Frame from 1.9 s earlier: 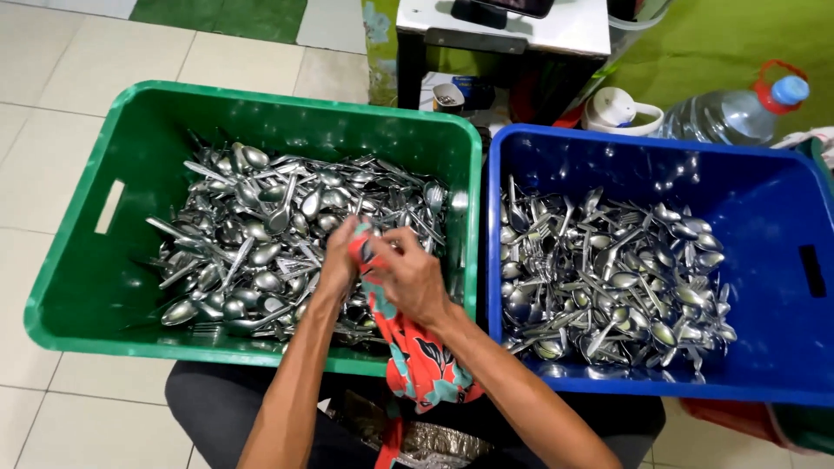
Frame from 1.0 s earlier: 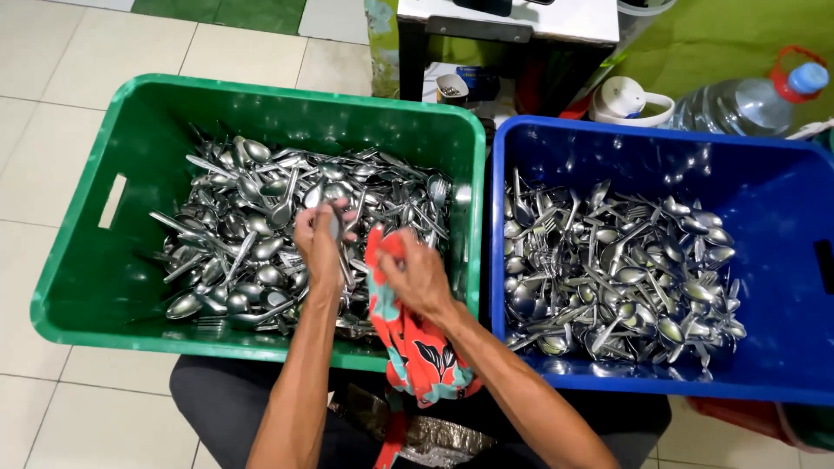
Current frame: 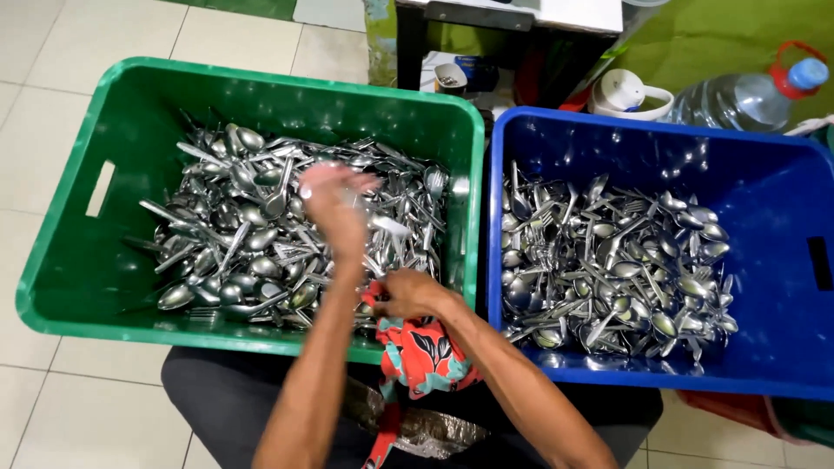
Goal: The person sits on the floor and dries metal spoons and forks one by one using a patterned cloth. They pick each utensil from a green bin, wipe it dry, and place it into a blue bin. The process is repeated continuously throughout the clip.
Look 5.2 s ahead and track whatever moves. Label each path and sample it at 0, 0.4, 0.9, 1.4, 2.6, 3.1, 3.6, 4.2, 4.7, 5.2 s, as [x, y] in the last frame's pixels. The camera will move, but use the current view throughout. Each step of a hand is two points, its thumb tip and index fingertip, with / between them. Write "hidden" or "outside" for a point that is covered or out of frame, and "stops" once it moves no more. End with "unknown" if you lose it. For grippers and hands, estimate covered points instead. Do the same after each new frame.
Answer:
red and teal floral cloth: [422, 349] [421, 355] [420, 352] [418, 350] [423, 329] [423, 326] [417, 321] [421, 339] [421, 337] [418, 326]
metal spoon: hidden hidden hidden hidden [364, 230] [372, 233] [345, 226] [356, 233] [365, 239] [371, 243]
left hand: [330, 175]/[340, 171] [470, 240]/[479, 228] [283, 218]/[250, 207] [249, 201]/[241, 194] [352, 239]/[357, 256] [354, 241]/[360, 257] [370, 231]/[369, 241] [379, 263]/[388, 264] [351, 239]/[368, 260] [357, 245]/[372, 263]
right hand: [375, 318]/[392, 309] [376, 309]/[394, 300] [372, 309]/[388, 301] [376, 304]/[387, 297] [385, 232]/[388, 223] [404, 228]/[402, 216] [384, 242]/[390, 244] [372, 241]/[376, 240] [377, 262]/[380, 249] [391, 227]/[381, 215]

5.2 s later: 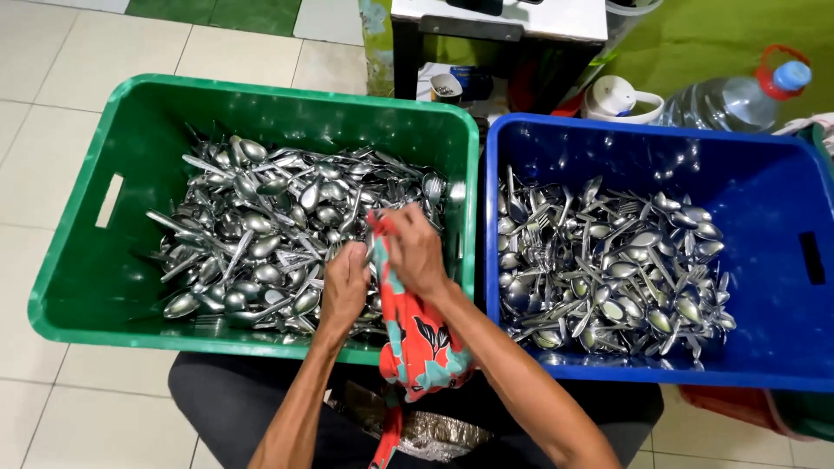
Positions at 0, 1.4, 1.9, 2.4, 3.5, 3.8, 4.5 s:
red and teal floral cloth: [417, 328] [415, 341] [414, 345] [409, 340] [420, 328] [421, 316] [418, 297]
metal spoon: [370, 248] [354, 223] [355, 223] [314, 206] hidden hidden hidden
left hand: [356, 249]/[371, 267] [338, 198]/[358, 200] [338, 188]/[360, 194] [291, 193]/[318, 207] [344, 221]/[344, 229] [316, 227]/[323, 220] [347, 221]/[367, 220]
right hand: [389, 231]/[380, 220] [367, 280]/[372, 284] [360, 266]/[357, 268] [352, 283]/[363, 298] [365, 293]/[366, 272] [395, 229]/[389, 229] [402, 214]/[400, 189]

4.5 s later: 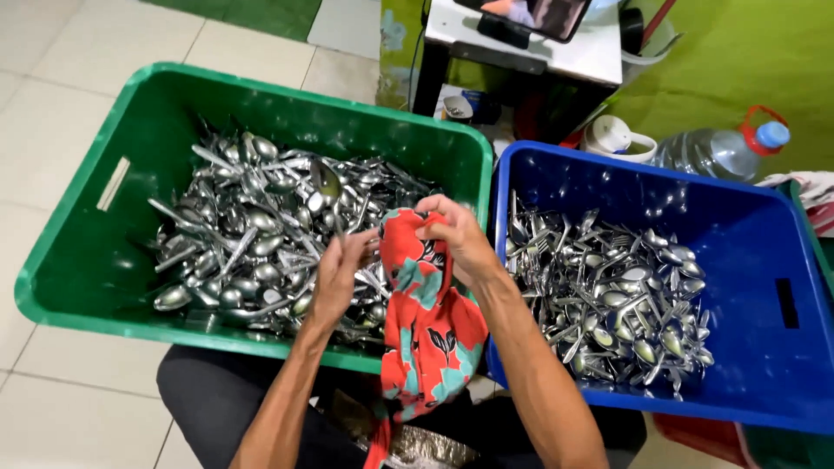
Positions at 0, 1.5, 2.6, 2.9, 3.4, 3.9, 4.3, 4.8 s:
red and teal floral cloth: [425, 319] [417, 343] [419, 347] [416, 348] [419, 347] [425, 365] [418, 352] [419, 361]
large metal spoon: [331, 202] [390, 267] [386, 267] [393, 267] [407, 244] [394, 311] [396, 290] [356, 268]
left hand: [363, 238]/[380, 237] [368, 283]/[379, 305] [370, 286]/[373, 295] [383, 293]/[380, 298] [379, 289]/[383, 267] [380, 238]/[401, 229] [364, 232]/[383, 231] [316, 212]/[344, 218]
right hand: [416, 236]/[416, 210] [407, 242]/[410, 233] [401, 253]/[385, 226] [397, 248]/[392, 242] [383, 256]/[394, 264] [361, 280]/[388, 296] [411, 249]/[401, 236] [386, 285]/[371, 282]

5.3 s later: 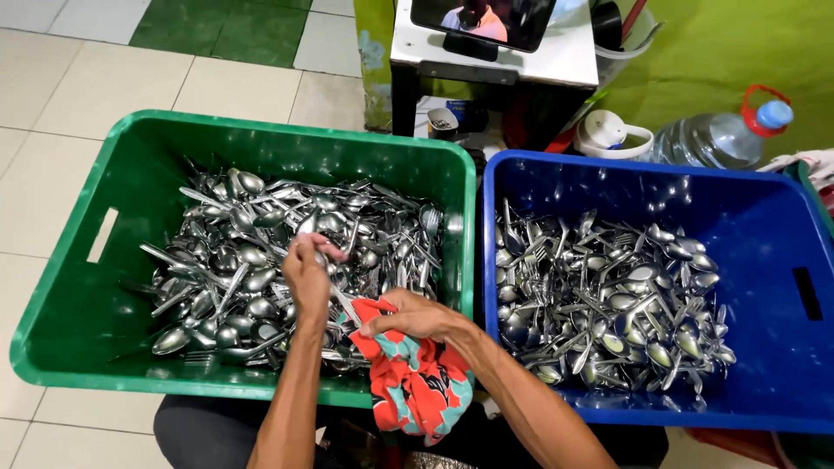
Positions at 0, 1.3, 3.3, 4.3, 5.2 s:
large metal spoon: [339, 293] [363, 294] [574, 278] hidden hidden
left hand: [299, 238]/[325, 244] [356, 309]/[364, 294] [455, 244]/[461, 219] [357, 234]/[351, 229] [353, 292]/[359, 314]
right hand: [370, 330]/[386, 327] [381, 270]/[373, 265] [371, 317]/[385, 311] [376, 330]/[385, 322] [388, 270]/[389, 256]

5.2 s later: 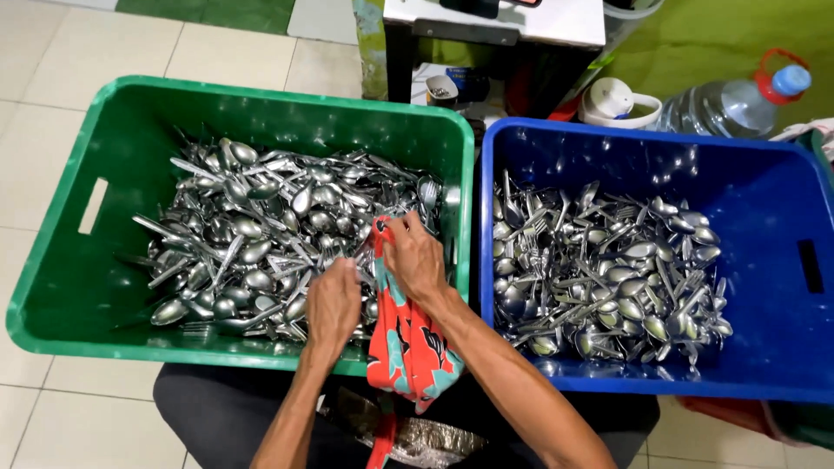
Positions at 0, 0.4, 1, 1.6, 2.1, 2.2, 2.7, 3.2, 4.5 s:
red and teal floral cloth: [409, 336] [410, 338] [411, 331] [414, 321] [407, 342] [408, 349] [406, 354] [402, 344] [415, 355]
metal spoon: [364, 250] [368, 250] [372, 248] [364, 253] [358, 256] [351, 250] [340, 229] [361, 261] [381, 218]
left hand: [352, 267]/[358, 289] [345, 264]/[360, 290] [351, 265]/[363, 294] [327, 275]/[335, 306] [327, 239]/[351, 236] [338, 231]/[352, 221] [339, 238]/[362, 220] [358, 281]/[370, 296] [365, 236]/[374, 217]
right hand: [388, 245]/[388, 231] [390, 243]/[394, 234] [395, 241]/[401, 230] [401, 217]/[403, 229] [374, 248]/[379, 244] [360, 261]/[365, 258] [360, 262]/[346, 250] [371, 251]/[356, 240] [382, 243]/[378, 215]

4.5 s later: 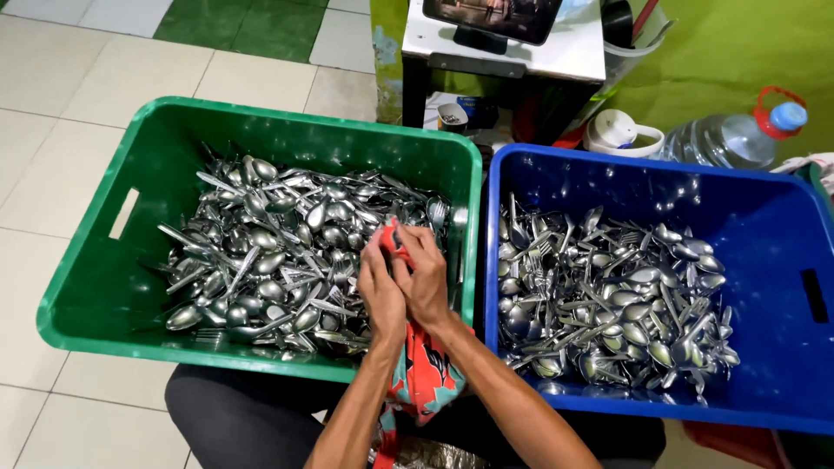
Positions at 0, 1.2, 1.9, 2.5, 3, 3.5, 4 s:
red and teal floral cloth: [422, 365] [429, 362] [419, 370] [418, 362] [416, 387] [410, 382] [414, 378]
metal spoon: [394, 229] [425, 214] [350, 234] [350, 264] hidden hidden hidden
left hand: [378, 245]/[387, 228] [452, 280]/[415, 251] [352, 238]/[347, 209] [349, 266]/[360, 251] [387, 219]/[387, 201] [379, 249]/[385, 239] [381, 206]/[384, 204]
right hand: [394, 253]/[392, 226] [421, 234]/[418, 236] [366, 283]/[362, 251] [368, 263]/[364, 249] [366, 336]/[362, 332] [366, 334]/[372, 334] [372, 319]/[374, 317]

